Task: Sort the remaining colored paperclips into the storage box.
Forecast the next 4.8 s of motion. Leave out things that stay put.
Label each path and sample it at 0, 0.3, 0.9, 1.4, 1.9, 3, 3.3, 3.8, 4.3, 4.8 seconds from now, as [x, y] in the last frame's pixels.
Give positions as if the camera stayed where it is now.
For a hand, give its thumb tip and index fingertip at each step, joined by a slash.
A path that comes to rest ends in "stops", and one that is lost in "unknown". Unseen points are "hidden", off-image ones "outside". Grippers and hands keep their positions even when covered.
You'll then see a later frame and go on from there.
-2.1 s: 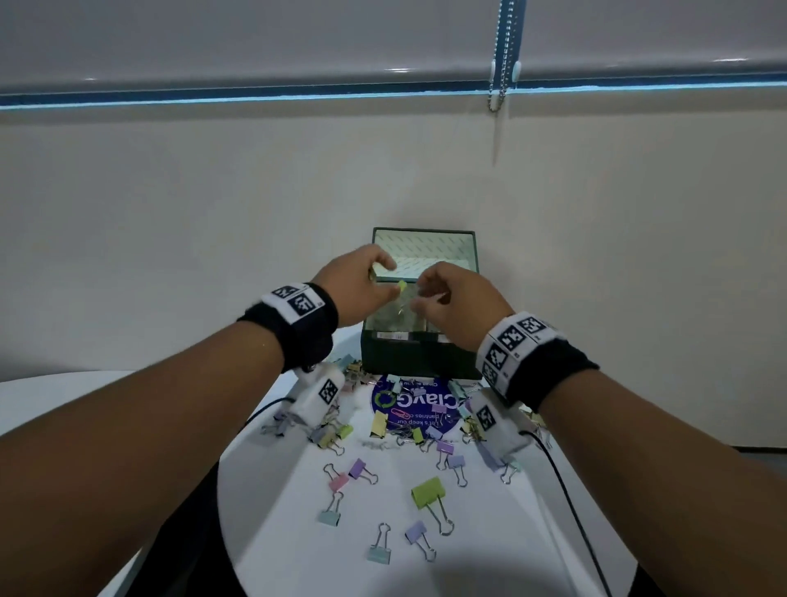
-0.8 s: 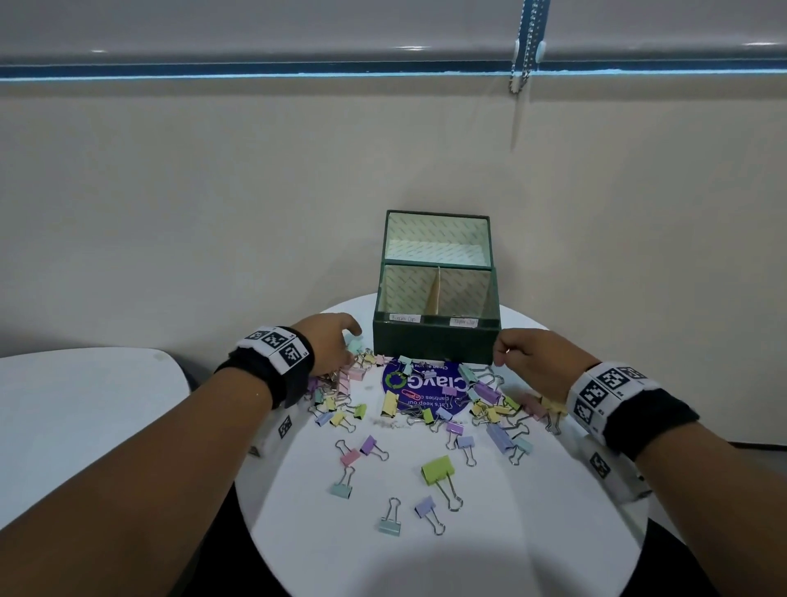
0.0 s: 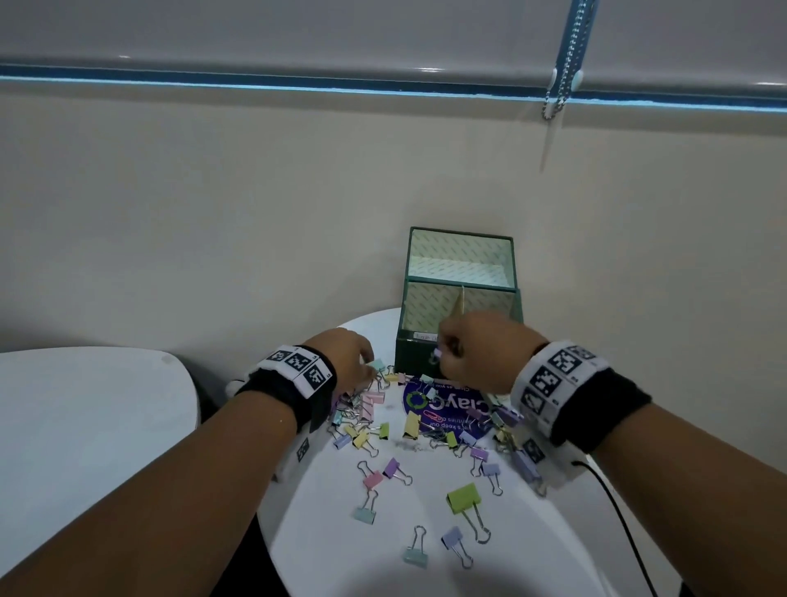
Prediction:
light teal binder clip: [376, 366] [372, 357] [400, 288] hidden hidden hidden hidden hidden hidden hidden
left hand: [375, 365]/[369, 357] [368, 354]/[362, 349] [402, 288]/[395, 285] [436, 293]/[441, 284] [353, 376]/[375, 363] [390, 393]/[376, 372] [386, 391]/[373, 384] [382, 346]/[381, 353] [383, 337]/[384, 344] [442, 310]/[448, 307]
right hand: [440, 354]/[449, 363] [441, 301]/[425, 285] [545, 404]/[542, 398] [526, 407]/[522, 398] [494, 387]/[483, 385] [446, 383]/[438, 381] [443, 392]/[434, 385] [445, 402]/[428, 404] [460, 311]/[443, 303] [473, 411]/[452, 403]

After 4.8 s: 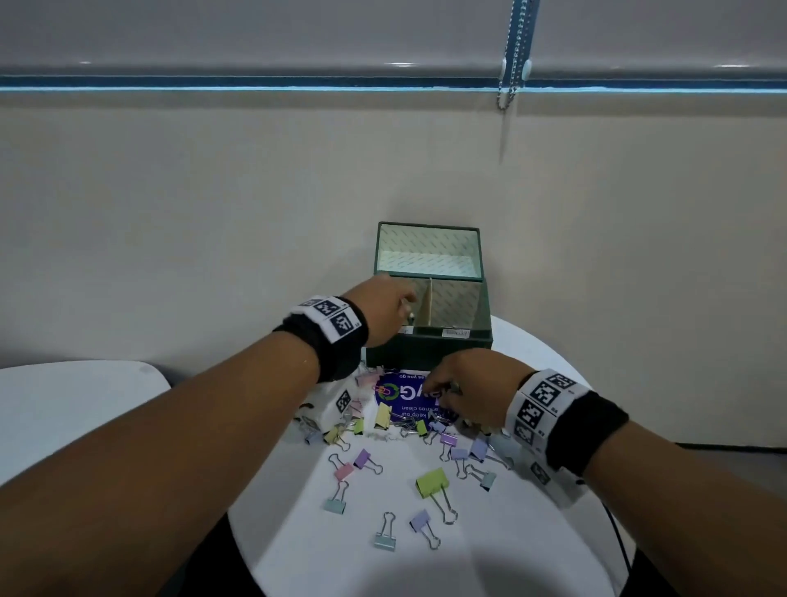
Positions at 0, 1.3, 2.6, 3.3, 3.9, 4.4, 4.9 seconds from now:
small lime binder clip: [358, 426] [358, 426] [358, 426] [358, 426] [358, 426] [358, 426] [363, 406]
small lime binder clip: [421, 427] [421, 427] [421, 427] [421, 427] [421, 427] [421, 427] [416, 378]
left hand: [408, 302]/[414, 299] [280, 367]/[283, 388] [383, 313]/[377, 305] [377, 345]/[377, 342] [373, 412]/[372, 393] [365, 409]/[366, 405] [373, 418]/[368, 399]
right hand: [441, 399]/[422, 392] [432, 403]/[432, 402] [424, 324]/[408, 306] [436, 417]/[435, 414] [442, 398]/[444, 397] [424, 390]/[435, 394] [411, 389]/[413, 380]

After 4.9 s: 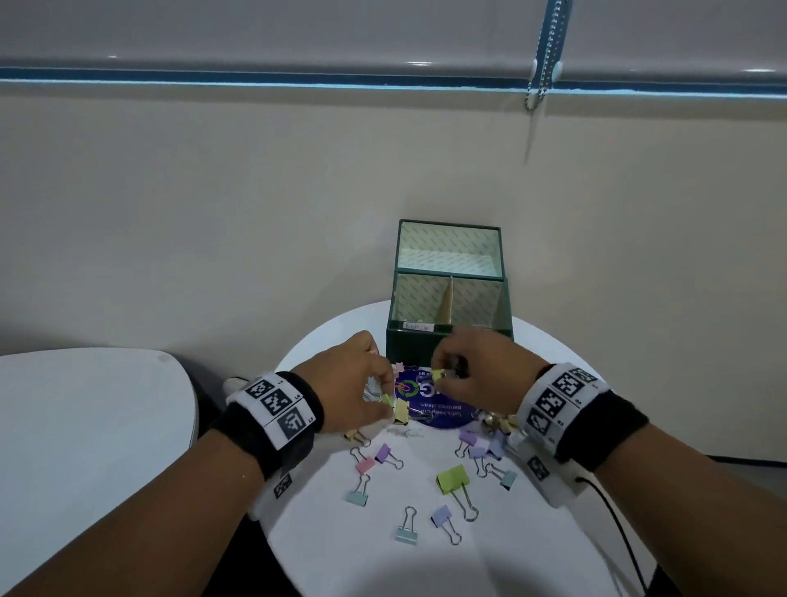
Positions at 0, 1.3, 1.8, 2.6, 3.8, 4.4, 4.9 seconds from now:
pale yellow binder clip: [401, 411] [401, 411] [401, 411] [406, 368] hidden hidden hidden
left hand: [396, 412]/[390, 393] [430, 305]/[436, 280] [369, 388]/[361, 380] [416, 386]/[410, 362] [387, 390]/[393, 370] [378, 393]/[391, 384] [373, 379]/[405, 364]
right hand: [434, 385]/[435, 376] [474, 380]/[463, 368] [469, 385]/[476, 380] [466, 385]/[470, 377] [490, 400]/[487, 391] [507, 377]/[510, 373] [479, 401]/[486, 402]

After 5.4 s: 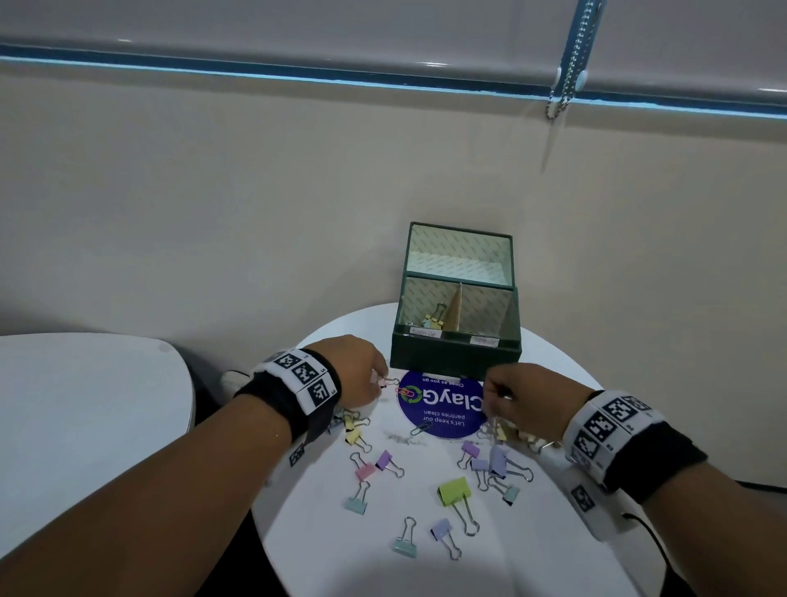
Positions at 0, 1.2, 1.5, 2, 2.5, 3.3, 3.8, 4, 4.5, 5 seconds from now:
small yellow binder clip: [353, 436] [353, 436] [353, 436] [353, 436] [353, 436] [353, 436] [416, 321] hidden hidden hidden
small violet binder clip: [471, 449] [471, 449] [471, 449] [471, 449] [471, 449] [466, 444] [463, 441] [465, 430] hidden hidden
yellow paperclip: hidden hidden hidden hidden hidden hidden [448, 419] [448, 419] [448, 419] [448, 364]
left hand: [379, 376]/[390, 369] [443, 311]/[437, 300] [403, 337]/[406, 319] [356, 429]/[366, 426] [379, 371]/[381, 371] [370, 441]/[391, 424] [420, 332]/[415, 321] [439, 306]/[435, 277] [346, 410]/[365, 380] [411, 401]/[413, 385]
right hand: [483, 401]/[491, 408] [470, 404]/[464, 400] [457, 422]/[460, 407] [471, 387]/[473, 381] [463, 385]/[449, 368] [459, 450]/[464, 432] [457, 433]/[464, 420] [462, 439]/[464, 426] [435, 320]/[433, 288] [452, 410]/[440, 410]

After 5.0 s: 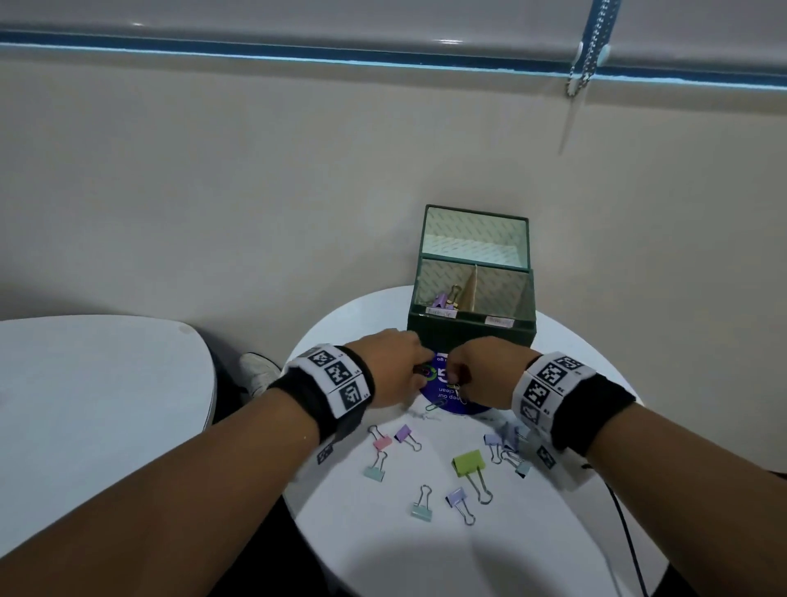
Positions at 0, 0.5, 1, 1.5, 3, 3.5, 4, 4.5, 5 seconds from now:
small mint binder clip: [523, 468] [523, 468] [523, 468] [523, 468] [523, 468] [523, 468] [523, 468] [514, 461] [502, 320]
small teal binder clip: [359, 387] [359, 387] [359, 387] [359, 387] [359, 387] [359, 387] [359, 387] [372, 386] [388, 400]
yellow paperclip: [463, 343] [464, 290] hidden hidden hidden hidden hidden hidden hidden
left hand: [426, 378]/[428, 364] [425, 379]/[423, 369] [420, 395]/[428, 371] [422, 391]/[427, 369] [443, 410]/[442, 396] [472, 322]/[484, 326] [366, 369]/[375, 359] [351, 390]/[357, 391] [363, 398]/[370, 397]
right hand: [467, 388]/[454, 388] [466, 287]/[471, 281] [465, 287]/[454, 288] [447, 298]/[444, 307] [498, 392]/[485, 396] [490, 455]/[490, 434] [506, 415]/[519, 415] [512, 475]/[542, 458] [476, 333]/[499, 330]

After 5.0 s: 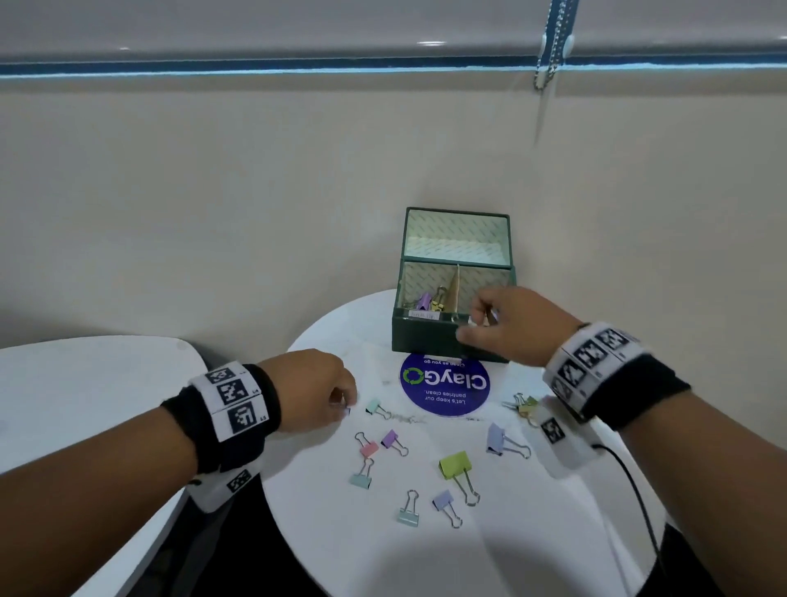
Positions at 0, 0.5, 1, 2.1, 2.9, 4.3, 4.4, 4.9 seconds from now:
small purple binder clip: [390, 439] [390, 439] [390, 439] [390, 439] [405, 345] hidden hidden hidden
small pink binder clip: [368, 449] [368, 449] [368, 449] [368, 449] [368, 449] [371, 435] [370, 432] hidden
small lime binder clip: [530, 404] [530, 404] [530, 404] [504, 387] hidden hidden hidden hidden
left hand: [349, 406]/[356, 405] [366, 307]/[375, 310] [396, 316]/[404, 314] [393, 447]/[393, 424] [410, 349]/[404, 340] [373, 439]/[371, 431] [373, 435]/[364, 424] [362, 461]/[369, 459]
right hand: [456, 335]/[479, 330] [467, 320]/[471, 320] [566, 384]/[547, 383] [511, 382]/[513, 375] [461, 307]/[449, 289] [425, 511]/[398, 497] [418, 528]/[389, 519] [446, 491]/[443, 479]

